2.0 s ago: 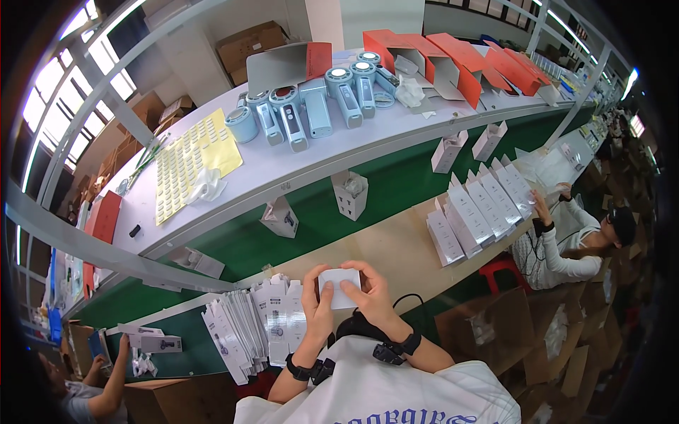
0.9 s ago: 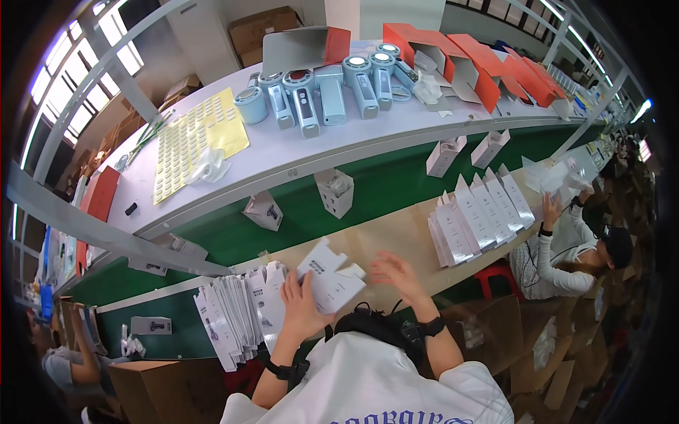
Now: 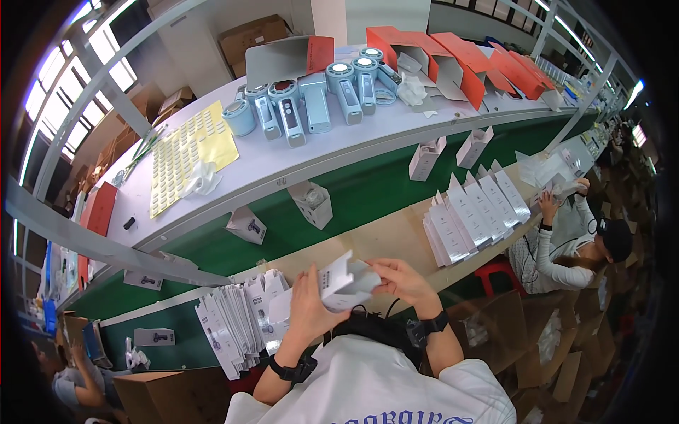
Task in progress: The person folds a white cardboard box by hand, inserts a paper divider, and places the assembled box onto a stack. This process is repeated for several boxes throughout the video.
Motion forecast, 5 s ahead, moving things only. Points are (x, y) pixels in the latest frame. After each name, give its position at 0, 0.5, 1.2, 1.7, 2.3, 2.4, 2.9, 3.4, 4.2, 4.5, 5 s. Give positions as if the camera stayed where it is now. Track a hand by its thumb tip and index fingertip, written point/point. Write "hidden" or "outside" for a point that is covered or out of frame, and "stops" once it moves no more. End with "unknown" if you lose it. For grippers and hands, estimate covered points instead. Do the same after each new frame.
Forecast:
white cardboard product box: (339, 288) (356, 275) (344, 284) (341, 286) (340, 287) (341, 286) (379, 246) (436, 239) stops
white cardboard product box: hidden hidden hidden hidden hidden (280, 310) (280, 310) (277, 305) (285, 298) (322, 296) (320, 278)
left hand: (349, 314)/(320, 266) (352, 296)/(331, 273) (330, 287)/(329, 273) (336, 285)/(331, 267) (334, 282)/(330, 265) (328, 280)/(328, 265) (328, 295)/(304, 274) (302, 310)/(271, 302) (311, 308)/(277, 286) (337, 324)/(319, 285) (330, 305)/(306, 275)
right hand: (374, 277)/(362, 266) (359, 283)/(368, 250) (357, 279)/(350, 256) (347, 284)/(346, 266) (347, 282)/(348, 267) (353, 277)/(350, 262) (389, 270)/(393, 251) (447, 256)/(455, 240) (351, 288)/(347, 281) (346, 297)/(336, 289) (354, 280)/(343, 266)

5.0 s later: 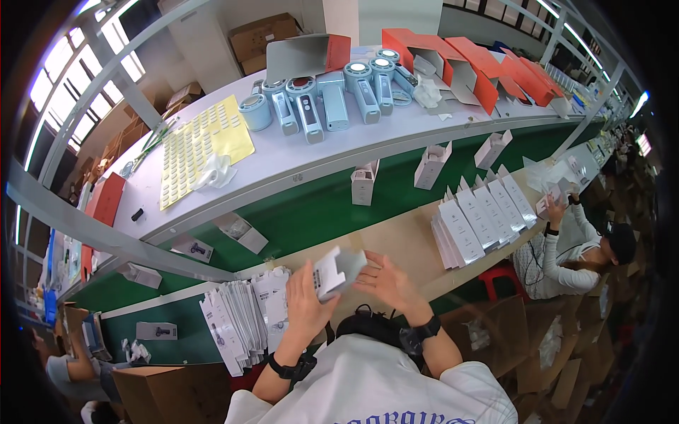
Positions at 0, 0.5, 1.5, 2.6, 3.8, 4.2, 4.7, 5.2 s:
white cardboard product box: (332, 276) (351, 276) (349, 285) (434, 247) (450, 246) stops
white cardboard product box: hidden hidden (284, 313) (287, 305) (348, 292) (330, 266) (354, 275) (350, 284)
left hand: (338, 303)/(316, 273) (340, 285)/(322, 264) (339, 285)/(337, 271) (309, 315)/(272, 301) (351, 327)/(339, 271) (339, 296)/(309, 260) (348, 287)/(330, 264) (337, 284)/(337, 268)
right hand: (364, 278)/(353, 265) (358, 284)/(365, 255) (351, 286)/(354, 262) (432, 277)/(435, 261) (375, 291)/(363, 286) (380, 266)/(362, 259) (361, 284)/(371, 250) (363, 279)/(360, 256)

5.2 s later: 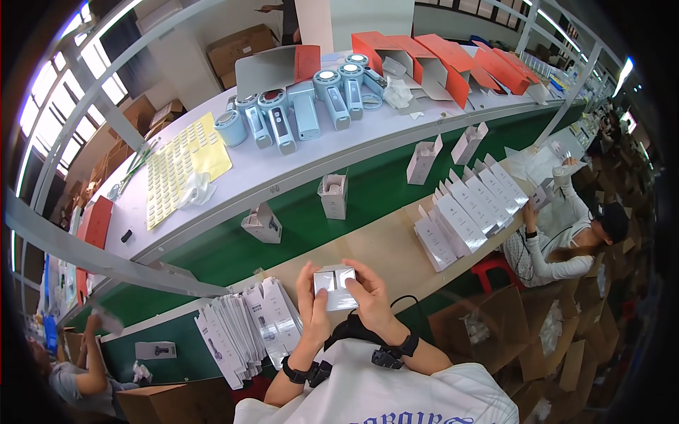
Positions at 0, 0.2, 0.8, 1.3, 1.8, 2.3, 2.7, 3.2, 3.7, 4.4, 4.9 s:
white cardboard product box: (335, 289) (334, 291) (336, 293) (338, 282) (319, 282) (333, 294) (328, 291) (353, 304) (352, 309) (347, 273) (441, 240)
left hand: (322, 291)/(321, 275) (324, 296)/(324, 280) (322, 290)/(321, 274) (367, 312)/(350, 277) (347, 306)/(310, 274) (346, 308)/(314, 277) (261, 278)/(274, 268) (295, 278)/(313, 274) (300, 279)/(318, 283) (364, 314)/(353, 279) (296, 317)/(265, 314)
right hand: (347, 283)/(343, 261) (349, 288)/(343, 268) (345, 283)/(343, 269) (362, 275)/(350, 282) (375, 266)/(365, 256) (362, 279)/(350, 261) (392, 287)/(382, 288) (382, 306)/(363, 300) (355, 302)/(339, 301) (375, 281)/(361, 277) (444, 270)/(454, 253)

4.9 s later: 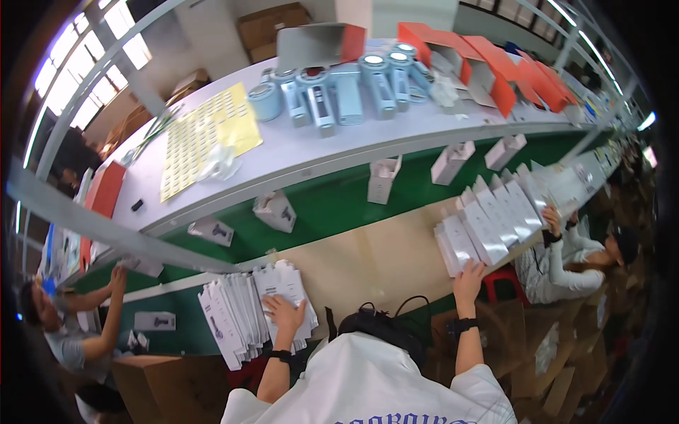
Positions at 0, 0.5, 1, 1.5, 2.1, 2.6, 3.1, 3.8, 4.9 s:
white cardboard product box: (284, 300) (297, 291) (328, 303) (336, 269) (356, 276) (363, 280) (357, 278) (353, 285) (342, 278)
left hand: (303, 303)/(272, 297) (319, 303)/(286, 280) (347, 331)/(337, 281) (345, 292)/(314, 266) (340, 285)/(328, 261) (348, 290)/(337, 266) (341, 287)/(333, 265) (341, 285)/(342, 271) (362, 303)/(356, 277)
right hand: (457, 274)/(469, 258) (370, 280)/(371, 265) (359, 298)/(350, 289) (359, 285)/(359, 259) (363, 281)/(367, 252) (386, 267)/(371, 254) (364, 277)/(362, 251) (364, 280)/(360, 264) (379, 267)/(357, 280)

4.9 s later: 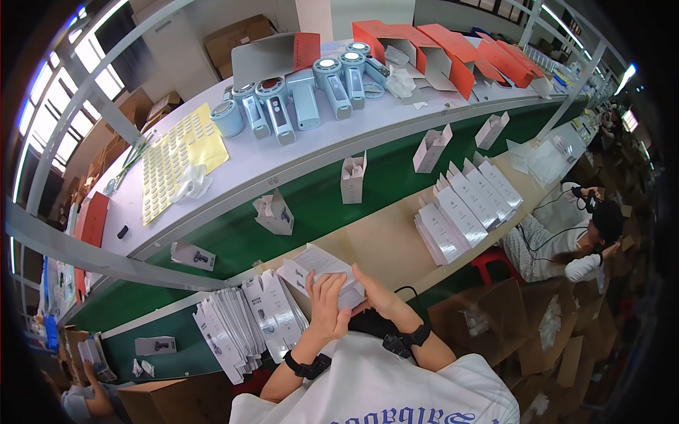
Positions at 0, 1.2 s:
left hand: (346, 301)/(337, 276) (260, 269)/(272, 262)
right hand: (360, 263)/(342, 279) (393, 269)/(384, 264)

